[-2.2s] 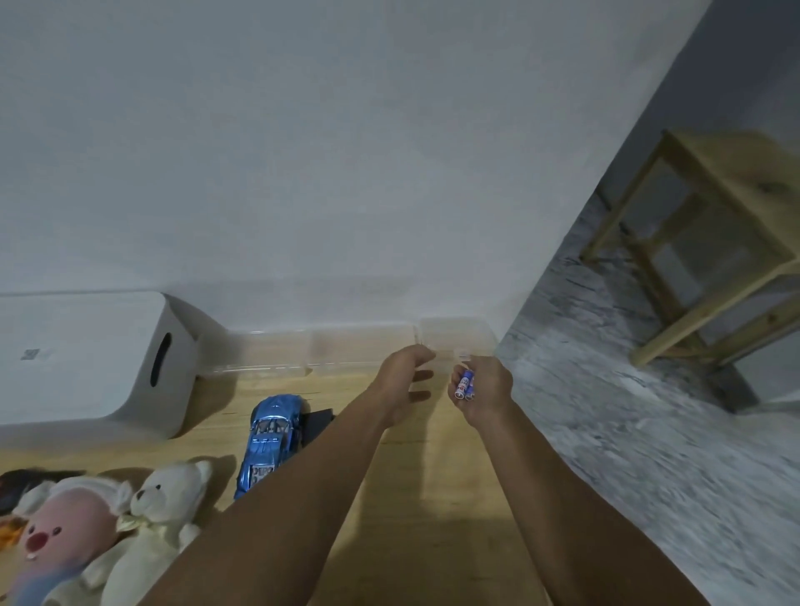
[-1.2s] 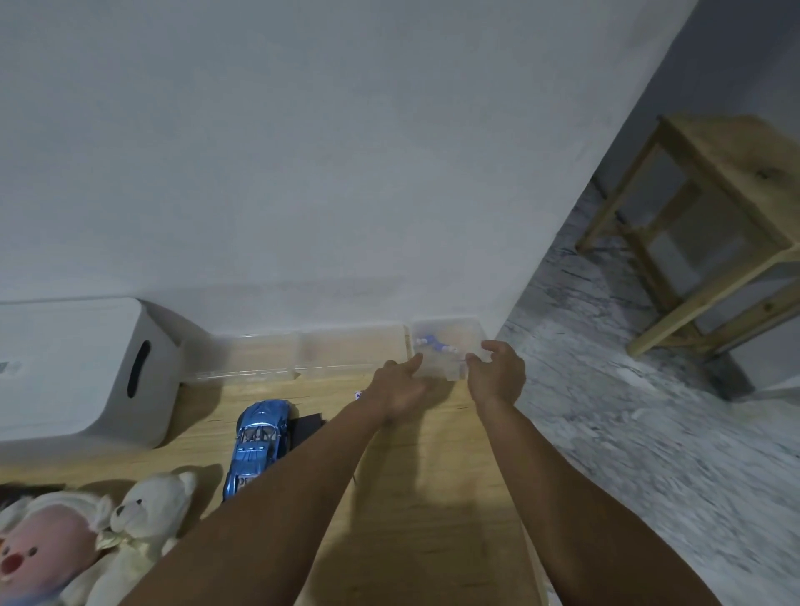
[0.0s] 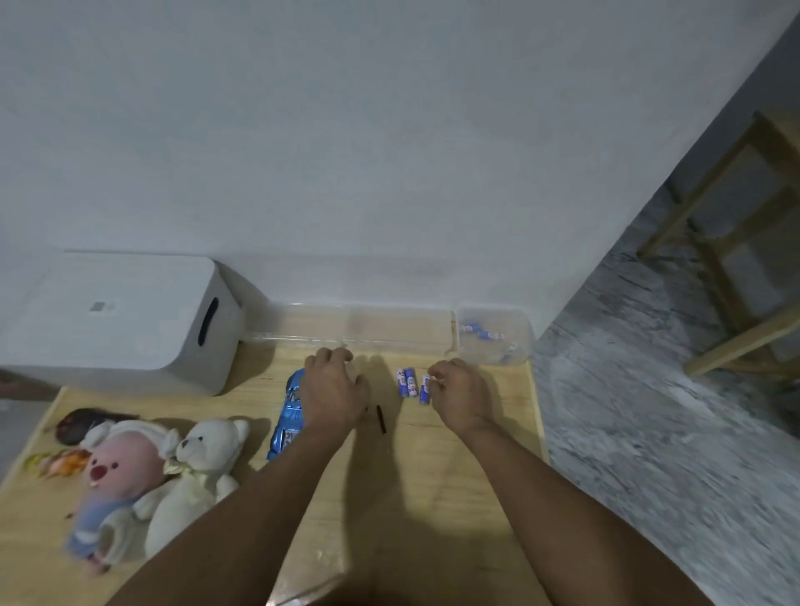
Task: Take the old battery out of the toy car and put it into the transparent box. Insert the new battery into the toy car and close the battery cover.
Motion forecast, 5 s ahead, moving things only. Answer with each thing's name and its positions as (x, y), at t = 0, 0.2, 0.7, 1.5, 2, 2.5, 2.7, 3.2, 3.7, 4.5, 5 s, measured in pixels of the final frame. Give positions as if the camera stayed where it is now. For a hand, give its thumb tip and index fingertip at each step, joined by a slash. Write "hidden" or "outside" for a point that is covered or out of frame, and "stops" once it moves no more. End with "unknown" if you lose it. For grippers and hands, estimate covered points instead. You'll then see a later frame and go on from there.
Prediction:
blue toy car: (289, 414) (313, 387) (297, 398) (307, 354) (316, 344) (310, 346) (309, 348) (311, 369) (320, 389) (330, 392) (328, 395)
blue and white AA battery: (425, 389) (425, 379) (401, 364) (345, 329) (315, 322) (305, 329) (304, 331) (306, 351) (317, 373) (329, 377) (327, 381)
left hand: (357, 373)/(348, 357) (341, 397)/(299, 373) (320, 413)/(281, 389) (313, 337)/(326, 336) (304, 329)/(330, 319) (291, 317)/(334, 318) (289, 319)/(332, 318) (297, 334)/(334, 344) (309, 360)/(329, 367) (317, 367)/(335, 371) (316, 370)/(333, 373)
right hand: (432, 381)/(430, 373) (424, 382)/(424, 364) (429, 385)/(430, 375) (360, 320)/(361, 306) (332, 312)/(346, 311) (341, 333)/(333, 319) (342, 341)/(333, 324) (386, 341)/(370, 327) (415, 389)/(409, 359) (417, 390)/(412, 381) (415, 381)/(412, 371)

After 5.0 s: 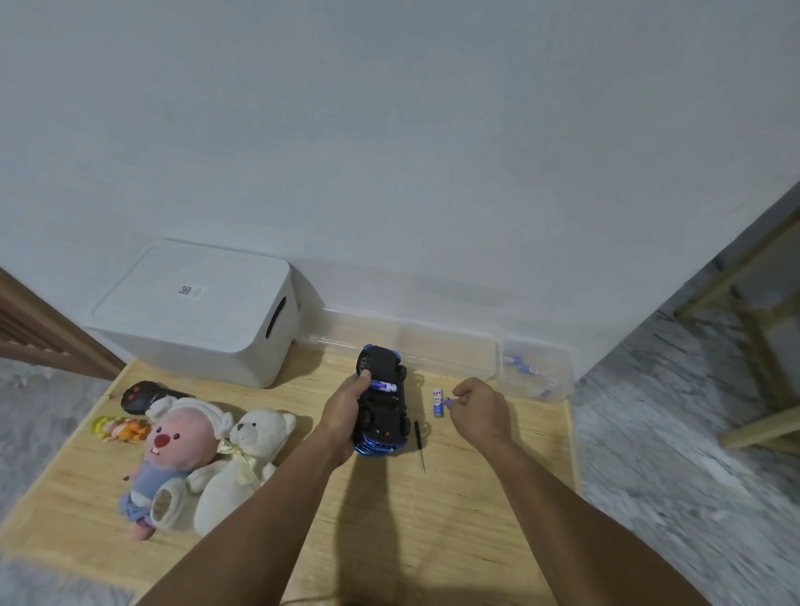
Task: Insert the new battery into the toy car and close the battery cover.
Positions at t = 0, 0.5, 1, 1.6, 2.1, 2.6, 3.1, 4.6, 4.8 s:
blue toy car: (380, 401) (371, 414) (361, 410) (365, 383) (368, 375) (372, 374) (370, 372) (311, 393) (308, 393)
blue and white AA battery: (384, 386) (373, 399) (361, 393) (362, 368) (366, 359) (364, 358) hidden (310, 375) (309, 375)
blue and white AA battery: (450, 402) hidden hidden hidden (367, 436) (367, 436) (367, 436) (366, 419) (367, 416)
blue and white AA battery: (438, 402) (442, 403) (446, 404) (387, 363) (384, 332) (370, 350) (375, 359) (314, 385) (310, 385)
left hand: (368, 376)/(381, 382) (359, 387)/(377, 398) (346, 386)/(372, 395) (346, 359)/(373, 367) (348, 350)/(379, 360) (352, 344)/(386, 358) (367, 350)/(380, 349) (307, 376)/(311, 377) (298, 367)/(312, 375)
right hand: (457, 402)/(454, 392) (442, 414)/(440, 390) (458, 414)/(454, 400) (400, 370)/(388, 357) (386, 340)/(396, 339) (376, 361)/(367, 350) (383, 363)/(379, 352) (373, 417)/(377, 408) (372, 418)/(380, 408)

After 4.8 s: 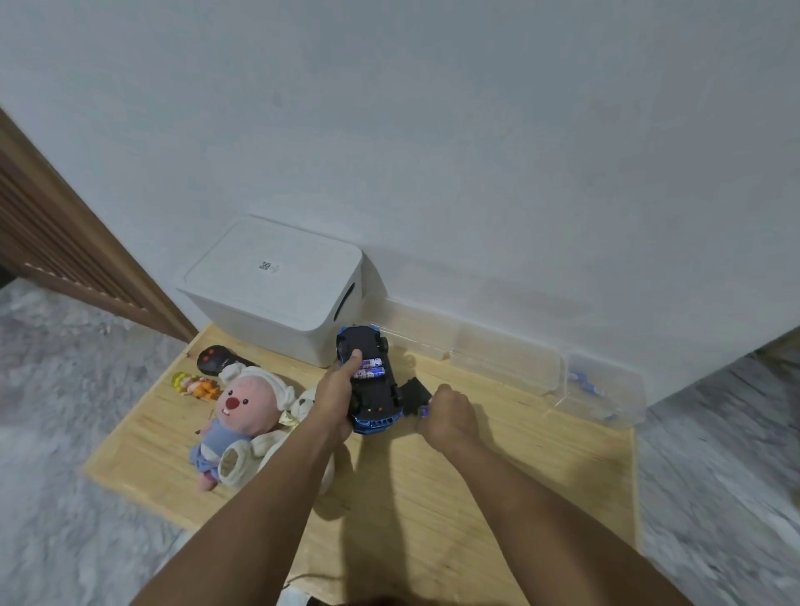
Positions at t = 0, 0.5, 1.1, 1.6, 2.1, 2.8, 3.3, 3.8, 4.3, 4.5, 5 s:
blue toy car: (369, 380) (393, 381) (399, 379) (399, 384) (402, 388) (374, 384) (399, 396) (404, 399) (405, 401) (398, 399) (396, 400)
blue and white AA battery: (371, 362) (392, 365) (398, 361) (399, 368) (408, 372) (373, 367) (399, 380) (405, 385) (407, 387) (400, 384) (397, 385)
blue and white AA battery: (424, 411) (402, 372) (407, 378) (407, 386) (407, 392) (378, 387) (402, 400) (408, 406) (410, 408) (402, 405) (398, 405)
blue and white AA battery: (371, 372) (388, 374) (398, 370) (400, 377) (406, 382) (375, 377) (400, 389) (406, 394) (408, 397) (400, 394) (397, 394)
small black screwdriver: (460, 450) (460, 450) (460, 450) (460, 450) (460, 450) (450, 429) hidden hidden hidden hidden hidden
left hand: (362, 353)/(373, 363) (375, 364)/(404, 368) (405, 381)/(409, 365) (408, 387)/(406, 371) (402, 362)/(404, 370) (354, 354)/(379, 365) (384, 368)/(414, 386) (387, 370)/(418, 388) (388, 371)/(415, 388) (382, 370)/(409, 386) (381, 371)/(406, 385)
right hand: (426, 414)/(435, 405) (412, 374)/(410, 368) (418, 378)/(416, 367) (413, 387)/(429, 382) (426, 373)/(432, 387) (461, 427)/(452, 425) (467, 452)/(451, 451) (472, 452)/(461, 445) (487, 493)/(473, 474) (487, 460)/(470, 447) (478, 446)/(464, 434)

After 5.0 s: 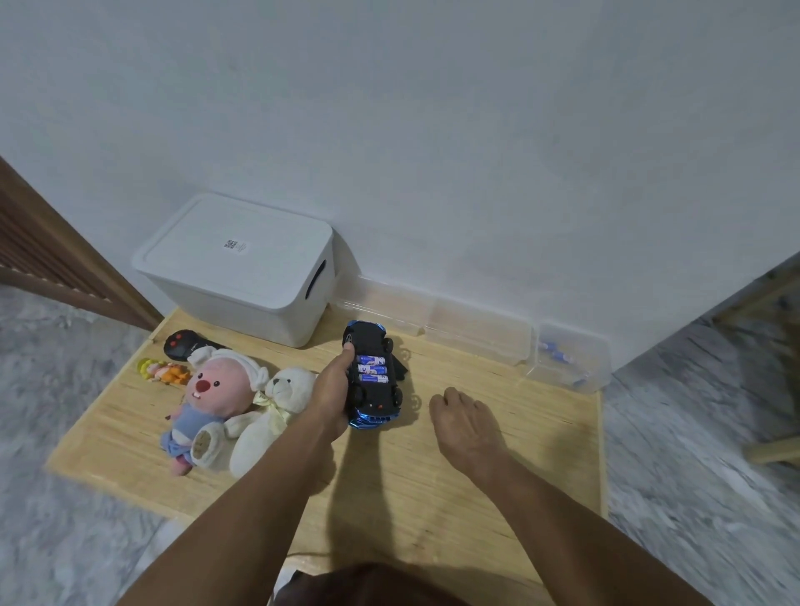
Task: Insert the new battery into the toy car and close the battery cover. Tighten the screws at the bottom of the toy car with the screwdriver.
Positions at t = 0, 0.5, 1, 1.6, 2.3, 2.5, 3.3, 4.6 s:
blue toy car: (371, 375) (351, 366) (333, 361) (357, 360) (388, 362) (388, 364) (364, 375) (375, 382)
blue and white AA battery: (371, 360) (350, 349) (331, 347) (356, 345) hidden hidden hidden hidden
blue and white AA battery: (372, 379) (353, 368) (335, 365) (360, 363) (385, 369) hidden hidden hidden
blue and white AA battery: (372, 369) (352, 359) (332, 356) (358, 355) hidden hidden hidden hidden
black battery cover: (399, 370) (399, 370) (380, 362) (394, 330) (401, 349) (402, 355) (370, 368) (381, 374)
left hand: (355, 347)/(381, 359) (330, 337)/(351, 348) (309, 336)/(336, 347) (336, 330)/(363, 347) (372, 328)/(400, 348) (374, 330)/(400, 350) (363, 357)/(369, 356) (371, 370)/(377, 367)
right hand: (454, 415)/(440, 405) (439, 383)/(435, 376) (381, 382)/(402, 357) (409, 326)/(401, 317) (397, 332)/(394, 329) (396, 336)/(391, 332) (428, 367)/(432, 361) (444, 409)/(432, 409)

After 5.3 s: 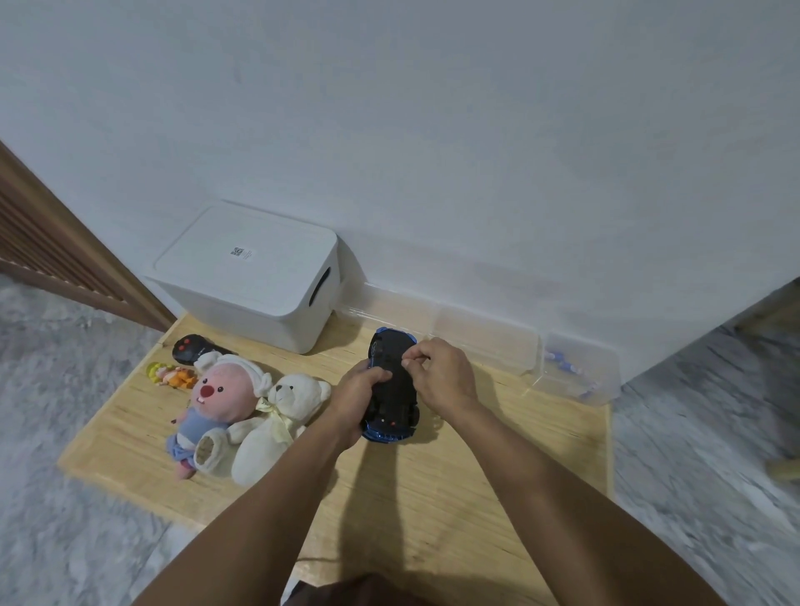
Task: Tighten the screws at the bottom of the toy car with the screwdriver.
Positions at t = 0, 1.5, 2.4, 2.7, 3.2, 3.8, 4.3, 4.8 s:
blue toy car: (391, 386) (393, 383) (391, 367) (387, 359) (386, 352) (376, 348) (372, 347) (371, 341)
black battery cover: (394, 381) (396, 378) (394, 363) (390, 356) (387, 348) (379, 344) (376, 343) (375, 338)
small black screwdriver: hidden hidden (429, 319) (412, 310) (404, 304) (390, 301) (388, 289) (381, 295)
left hand: (389, 376)/(396, 369) (391, 372)/(397, 365) (388, 346)/(396, 352) (388, 336)/(395, 345) (387, 328)/(392, 336) (380, 325)/(388, 331) (375, 323)/(381, 324) (371, 324)/(377, 303)
right hand: (407, 357)/(403, 359) (409, 365)/(403, 357) (438, 304)/(442, 301) (423, 298)/(427, 290) (420, 294)/(423, 285) (410, 289)/(413, 280) (392, 288)/(398, 278) (394, 277)/(397, 283)

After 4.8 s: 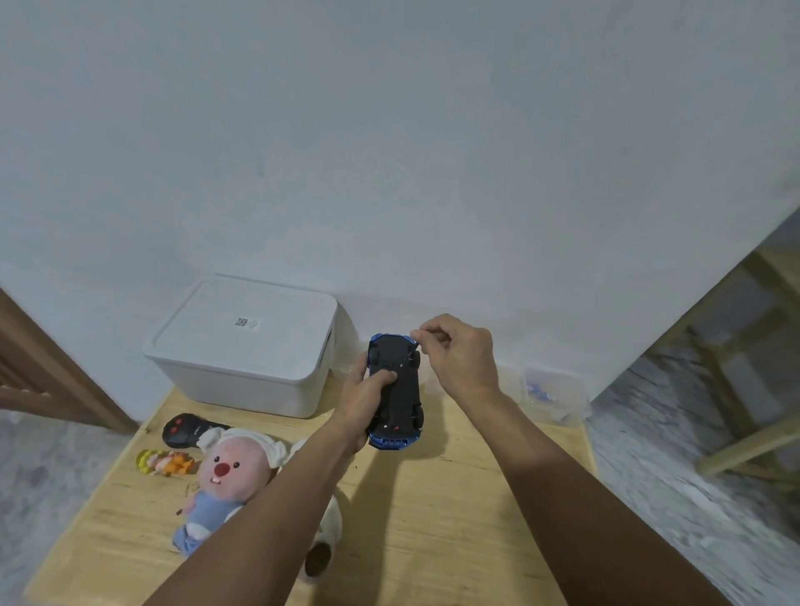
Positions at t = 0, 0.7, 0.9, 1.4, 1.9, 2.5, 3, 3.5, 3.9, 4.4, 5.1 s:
blue toy car: (395, 391) (395, 390) (395, 391) (394, 392) (400, 391) (400, 393) (402, 394) (403, 396) (402, 400) (411, 424) (420, 452)
left hand: (394, 375)/(396, 355) (396, 374)/(395, 353) (397, 376)/(397, 354) (396, 376)/(394, 355) (400, 377)/(400, 355) (401, 378)/(401, 358) (404, 378)/(404, 356) (405, 383)/(406, 359) (384, 389)/(401, 387) (408, 417)/(404, 390) (422, 442)/(416, 432)
right hand: (417, 331)/(419, 335) (434, 334)/(437, 354) (423, 328)/(425, 339) (433, 337)/(430, 350) (418, 332)/(431, 344) (424, 338)/(436, 353) (420, 349)/(438, 364) (432, 360)/(428, 360) (429, 374)/(417, 378) (421, 410)/(409, 421) (442, 460)/(431, 469)

